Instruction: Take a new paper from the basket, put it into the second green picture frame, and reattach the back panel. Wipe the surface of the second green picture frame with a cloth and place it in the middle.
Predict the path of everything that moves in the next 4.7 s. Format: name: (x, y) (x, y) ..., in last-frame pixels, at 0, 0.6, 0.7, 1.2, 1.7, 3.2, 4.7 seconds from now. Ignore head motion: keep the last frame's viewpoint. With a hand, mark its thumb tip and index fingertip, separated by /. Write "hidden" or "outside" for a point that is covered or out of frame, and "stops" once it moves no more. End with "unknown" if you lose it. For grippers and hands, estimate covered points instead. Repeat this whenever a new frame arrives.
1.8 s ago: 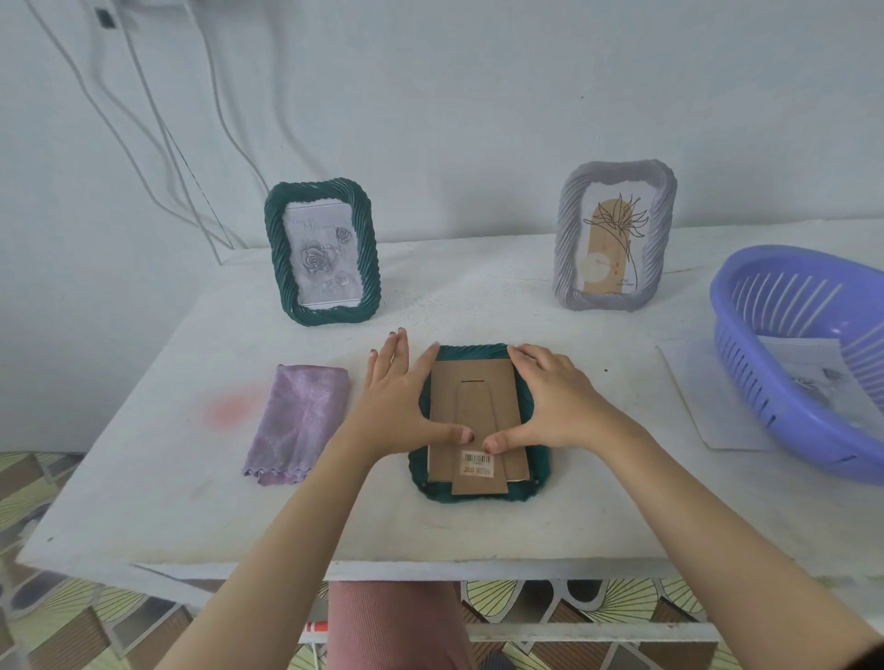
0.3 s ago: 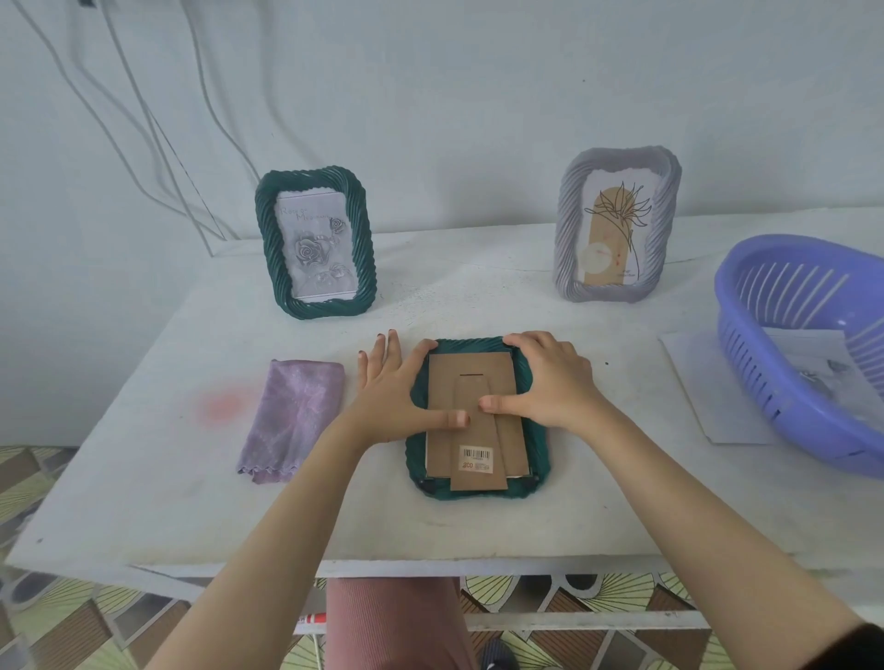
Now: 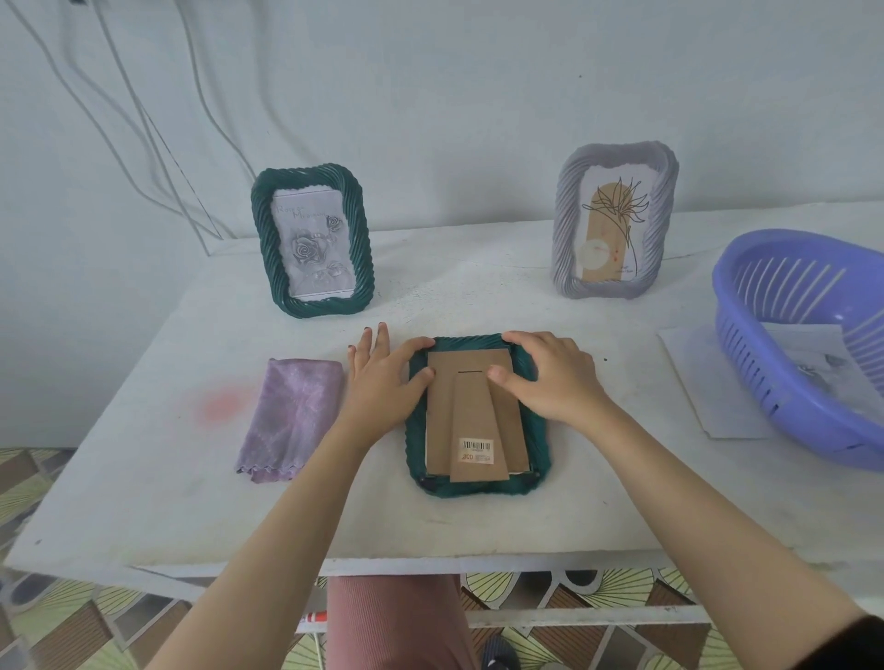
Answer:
green picture frame with cat picture: (477, 414) (478, 415) (478, 415) (476, 416) (474, 418) (477, 420) (454, 412)
left hand: (427, 363)/(432, 336) (431, 364)/(436, 335) (430, 364)/(437, 336) (430, 367)/(442, 356) (435, 458)/(443, 425) (438, 444)/(445, 440) (362, 395)/(370, 369)
right hand: (489, 363)/(503, 327) (483, 374)/(498, 336) (483, 376)/(496, 339) (486, 374)/(497, 338) (515, 459)/(501, 405) (520, 442)/(503, 406) (512, 431)/(505, 379)

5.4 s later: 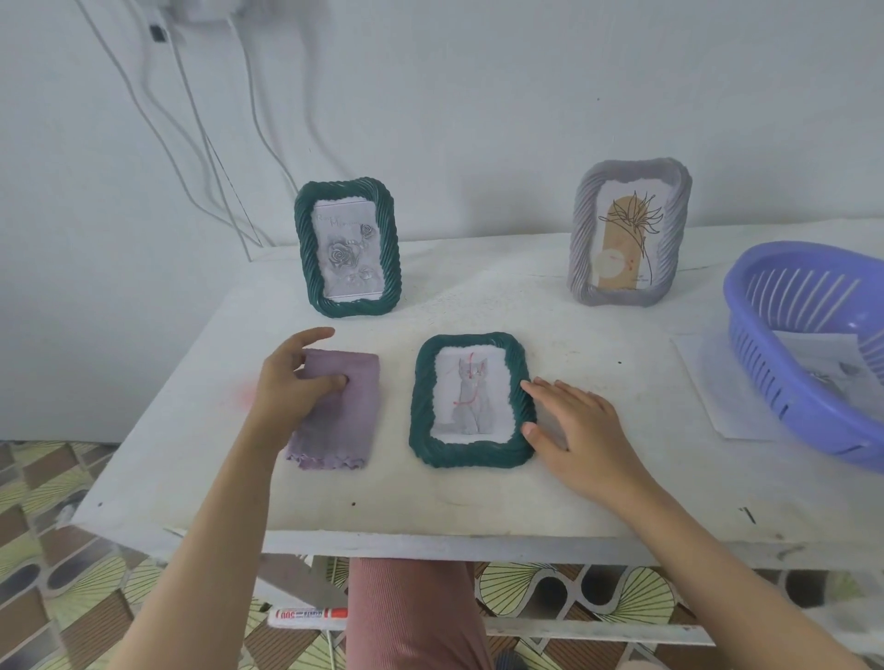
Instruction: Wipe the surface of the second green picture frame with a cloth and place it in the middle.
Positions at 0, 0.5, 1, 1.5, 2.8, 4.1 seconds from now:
purple cloth: (336, 407) (428, 382) (470, 400) (459, 373) (491, 444) (504, 440)
left hand: (340, 383)/(338, 332) (420, 356)/(405, 311) (453, 457)/(433, 377) (450, 456)/(431, 377) (454, 459)/(429, 380) (462, 441)/(439, 364)
right hand: (523, 420)/(520, 374) (448, 381)/(454, 314) (469, 399)/(464, 351) (452, 387)/(443, 357) (485, 441)/(460, 403) (504, 405)/(492, 376)

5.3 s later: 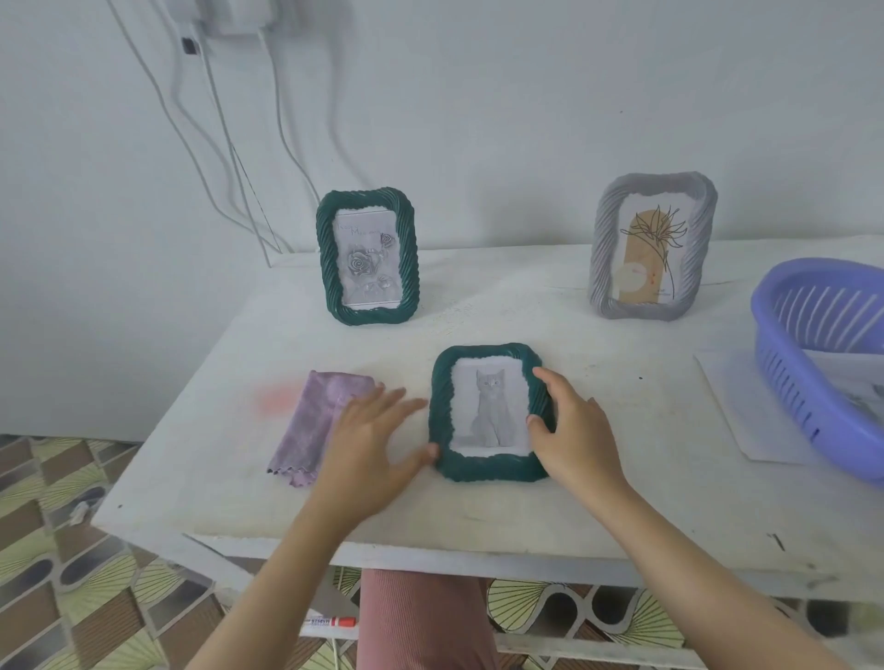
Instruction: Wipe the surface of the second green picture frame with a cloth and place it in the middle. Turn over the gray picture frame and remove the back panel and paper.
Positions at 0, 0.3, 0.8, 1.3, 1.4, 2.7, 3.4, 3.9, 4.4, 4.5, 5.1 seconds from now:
green picture frame with cat picture: (490, 412) (500, 414) (496, 400) (499, 378) (499, 365) (502, 250) stops
gray picture frame: (652, 246) (652, 246) (652, 246) (652, 246) (652, 246) (652, 246) (652, 246) (647, 251) (595, 308) (589, 319) (542, 322)
paper with orange flower print: (652, 249) (652, 249) (652, 249) (652, 249) (652, 249) (652, 249) (652, 249) (646, 258) (590, 313) (582, 321) hidden
left hand: (434, 444)/(426, 400) (457, 456)/(450, 401) (441, 412)/(448, 358) (445, 387)/(439, 316) (443, 376)/(434, 304) (457, 266)/(457, 203) (499, 245)/(507, 188) (597, 276)/(592, 213) (534, 332)/(535, 266) (523, 345)/(525, 277) (546, 278)/(511, 256)
right hand: (535, 414)/(535, 363) (551, 420)/(545, 356) (546, 416)/(548, 331) (557, 349)/(570, 299) (563, 328)/(573, 280) (561, 189)/(541, 174) (622, 231)/(614, 206) (706, 264)/(714, 228) (653, 316)/(682, 275) (648, 327)/(681, 289) (548, 342)/(568, 283)

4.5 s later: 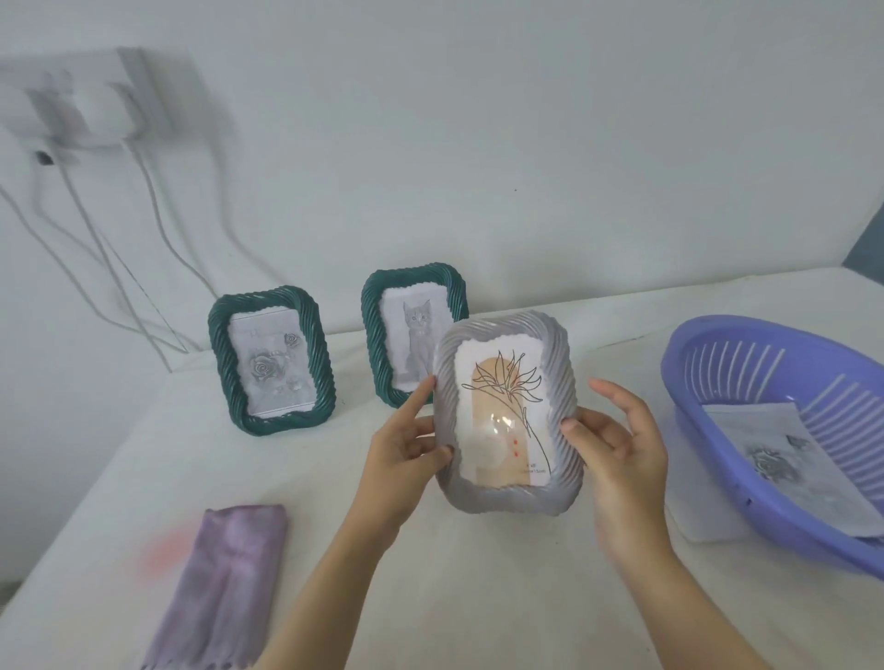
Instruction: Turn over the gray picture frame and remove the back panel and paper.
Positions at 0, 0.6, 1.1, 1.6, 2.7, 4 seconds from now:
gray picture frame: (507, 413) (450, 441) (431, 508) (440, 538) stops
brown back panel of gray frame: hidden hidden (433, 509) (439, 536) (438, 547) (438, 551)
left hand: (442, 451)/(435, 377) (443, 398)/(405, 374) (352, 474)/(374, 447) (370, 503)/(375, 476) (427, 597)/(399, 460) (403, 660)/(400, 617)
right hand: (564, 422)/(587, 383) (455, 469)/(462, 410) (493, 488)/(496, 438) (496, 527)/(497, 470) (447, 567)/(466, 444) (496, 641)/(490, 614)

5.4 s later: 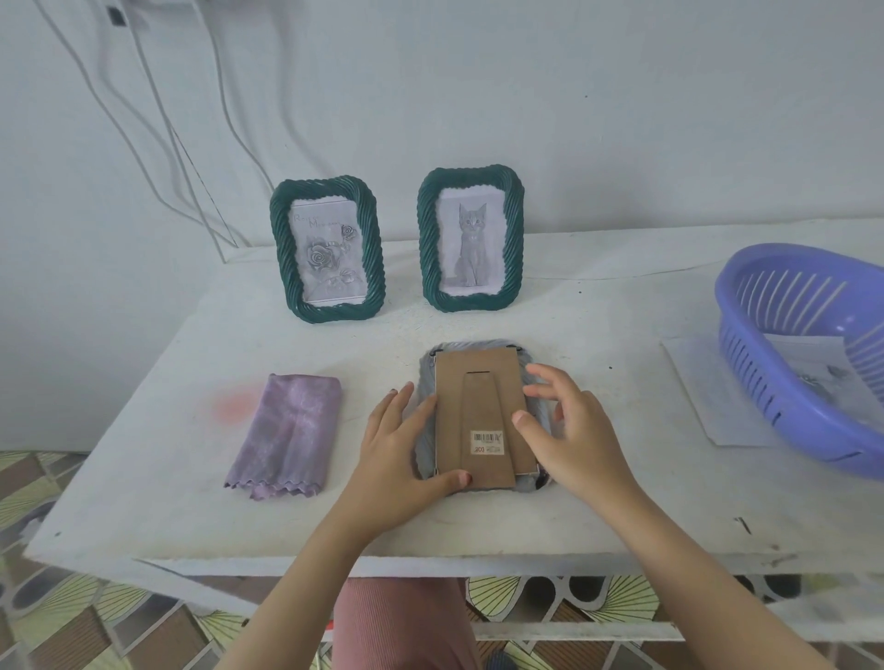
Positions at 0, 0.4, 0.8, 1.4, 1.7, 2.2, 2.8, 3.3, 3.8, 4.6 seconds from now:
brown back panel of gray frame: (483, 416) (482, 415) (483, 411) (567, 385) (610, 421) (635, 432) stops
paper with orange flower print: hidden hidden hidden (485, 414) (485, 414) (485, 414) (485, 411) (498, 405) (552, 396) (681, 356)
purple plastic basket: (811, 356) (811, 356) (811, 356) (811, 356) (811, 356) (811, 356) (811, 356) (811, 356) (811, 356) outside
left hand: (468, 476)/(435, 385) (471, 476)/(436, 386) (471, 476)/(435, 384) (457, 455)/(439, 396) (458, 458)/(440, 397) (459, 459)/(441, 398) (460, 459)/(442, 398) (465, 466)/(440, 396) (486, 416)/(488, 376) (608, 356)/(623, 332)
right hand: (515, 410)/(521, 362) (515, 400)/(523, 356) (513, 400)/(510, 381) (598, 381)/(596, 365) (636, 413)/(629, 399) (586, 407)/(566, 387) (518, 411)/(516, 392) (536, 402)/(525, 391) (592, 388)/(575, 364) (826, 418)/(788, 387)

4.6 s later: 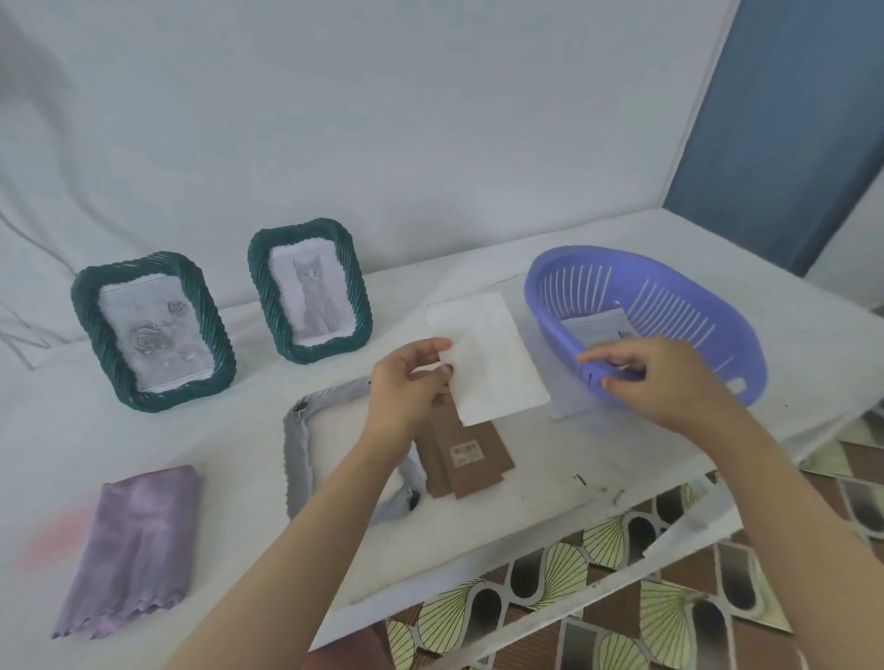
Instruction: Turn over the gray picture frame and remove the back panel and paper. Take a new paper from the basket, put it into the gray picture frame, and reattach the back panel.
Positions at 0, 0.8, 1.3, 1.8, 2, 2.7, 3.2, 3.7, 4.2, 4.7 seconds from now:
paper with orange flower print: (488, 356) (565, 376) (559, 387) stops
paper with gray rose print: (602, 332) (602, 332) (602, 332) (616, 348) (614, 347) (586, 298) (458, 361) (354, 440) (352, 455) (354, 451)
left hand: (446, 369)/(451, 345) (531, 374)/(533, 358) (532, 336)/(525, 314) (570, 340)/(562, 308) (570, 338)/(562, 309) (541, 293)/(546, 273) (424, 364)/(425, 342) (315, 442)/(314, 423) (314, 459)/(304, 429) (317, 459)/(307, 433)
right hand: (603, 377)/(575, 359) (614, 360)/(586, 339) (595, 375)/(574, 352) (642, 355)/(644, 337) (640, 383)/(651, 357) (620, 284)/(624, 253) (468, 376)/(472, 350) (395, 430)/(387, 408) (383, 437)/(377, 404) (378, 436)/(374, 415)

